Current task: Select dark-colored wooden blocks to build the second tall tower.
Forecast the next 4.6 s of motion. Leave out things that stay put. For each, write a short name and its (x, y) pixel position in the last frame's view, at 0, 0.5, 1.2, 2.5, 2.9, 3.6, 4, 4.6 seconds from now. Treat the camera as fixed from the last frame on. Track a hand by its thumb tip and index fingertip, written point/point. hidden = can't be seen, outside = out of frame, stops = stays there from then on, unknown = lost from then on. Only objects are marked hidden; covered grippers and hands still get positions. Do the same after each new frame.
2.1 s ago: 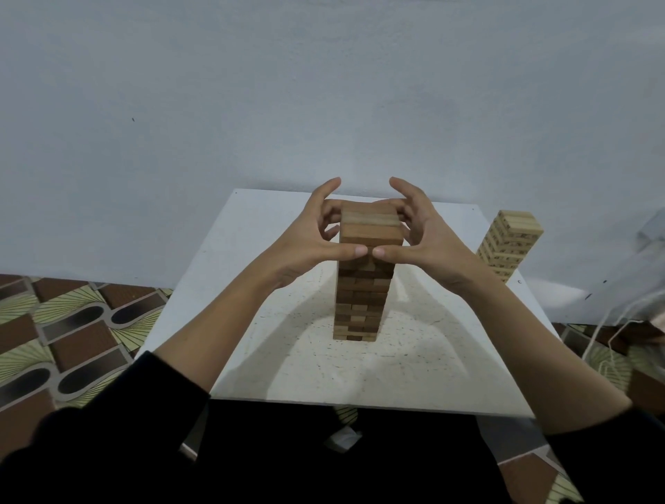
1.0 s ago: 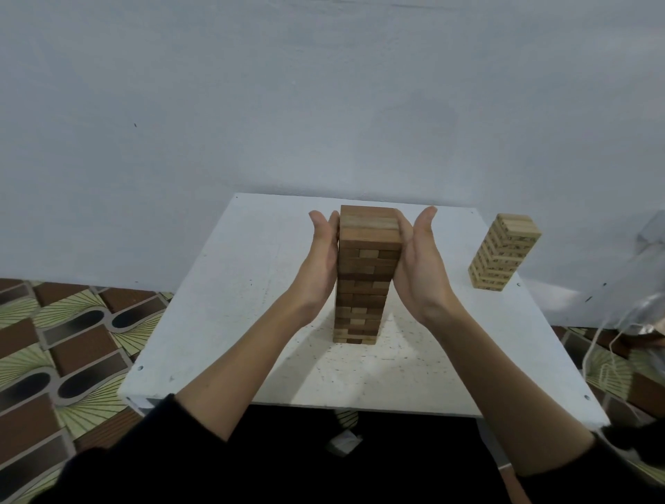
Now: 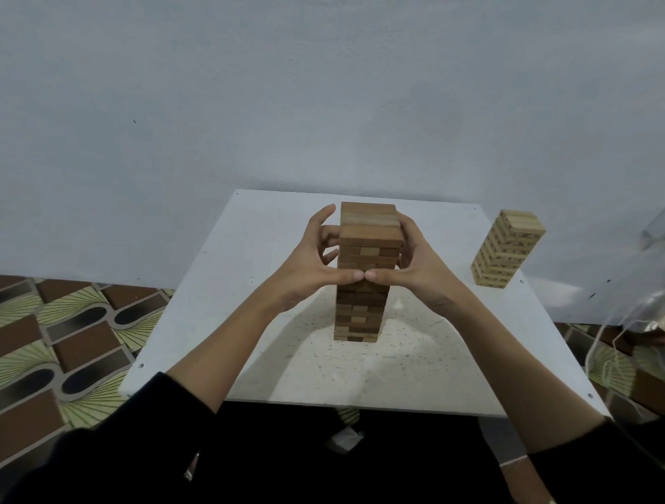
left hand: (357, 278)/(336, 210) (359, 279)/(335, 212) (355, 302)/(332, 230) (356, 309)/(332, 238) (357, 309)/(333, 241) (361, 306)/(334, 239) (356, 315)/(333, 248) (358, 312)/(332, 245)
right hand: (365, 277)/(378, 217) (365, 277)/(376, 216) (366, 301)/(379, 235) (362, 306)/(375, 242) (359, 309)/(373, 248) (360, 306)/(372, 246) (356, 314)/(371, 253) (358, 313)/(371, 254)

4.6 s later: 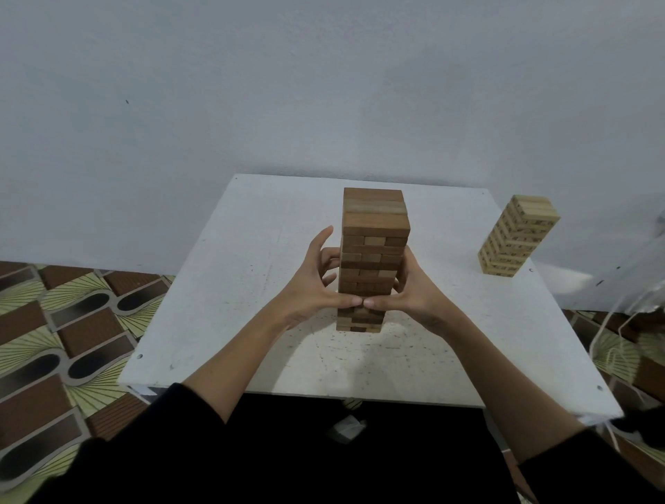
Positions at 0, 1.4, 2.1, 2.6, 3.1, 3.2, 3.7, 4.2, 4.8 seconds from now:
left hand: (362, 303)/(335, 233) (359, 316)/(335, 242) (360, 314)/(335, 244) (362, 320)/(338, 250) (359, 331)/(337, 251) (358, 333)/(338, 252) (355, 335)/(347, 258) (355, 333)/(347, 260) (349, 322)/(341, 253)
right hand: (361, 304)/(376, 242) (358, 315)/(372, 249) (356, 314)/(370, 251) (356, 320)/(371, 253) (360, 325)/(375, 258) (360, 329)/(379, 260) (363, 335)/(376, 264) (361, 332)/(375, 265) (356, 322)/(367, 257)

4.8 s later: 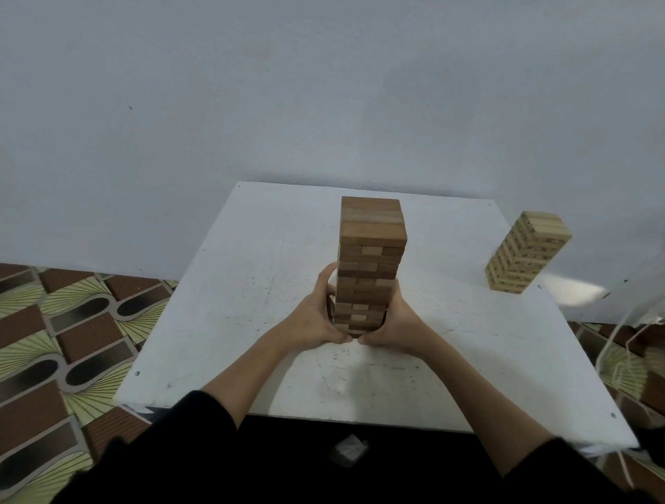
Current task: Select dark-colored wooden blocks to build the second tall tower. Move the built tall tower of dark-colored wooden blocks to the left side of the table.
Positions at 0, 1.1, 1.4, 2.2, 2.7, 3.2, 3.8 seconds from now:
tall dark wooden block tower: (368, 266) (327, 200) (327, 201) (314, 202) stops
small light wooden block tower: (527, 251) (527, 251) (527, 251) (527, 251) (527, 251) (527, 251) (471, 228)
left hand: (353, 340)/(346, 267) (321, 264)/(317, 213) (320, 265)/(314, 212) (409, 326)/(416, 315) (498, 305)/(477, 262) (504, 288)/(482, 245) (453, 265)/(438, 229)
right hand: (359, 339)/(372, 272) (326, 262)/(338, 214) (325, 271)/(342, 214) (468, 317)/(468, 315) (510, 298)/(534, 264) (503, 294)/(516, 256) (457, 269)/(464, 231)

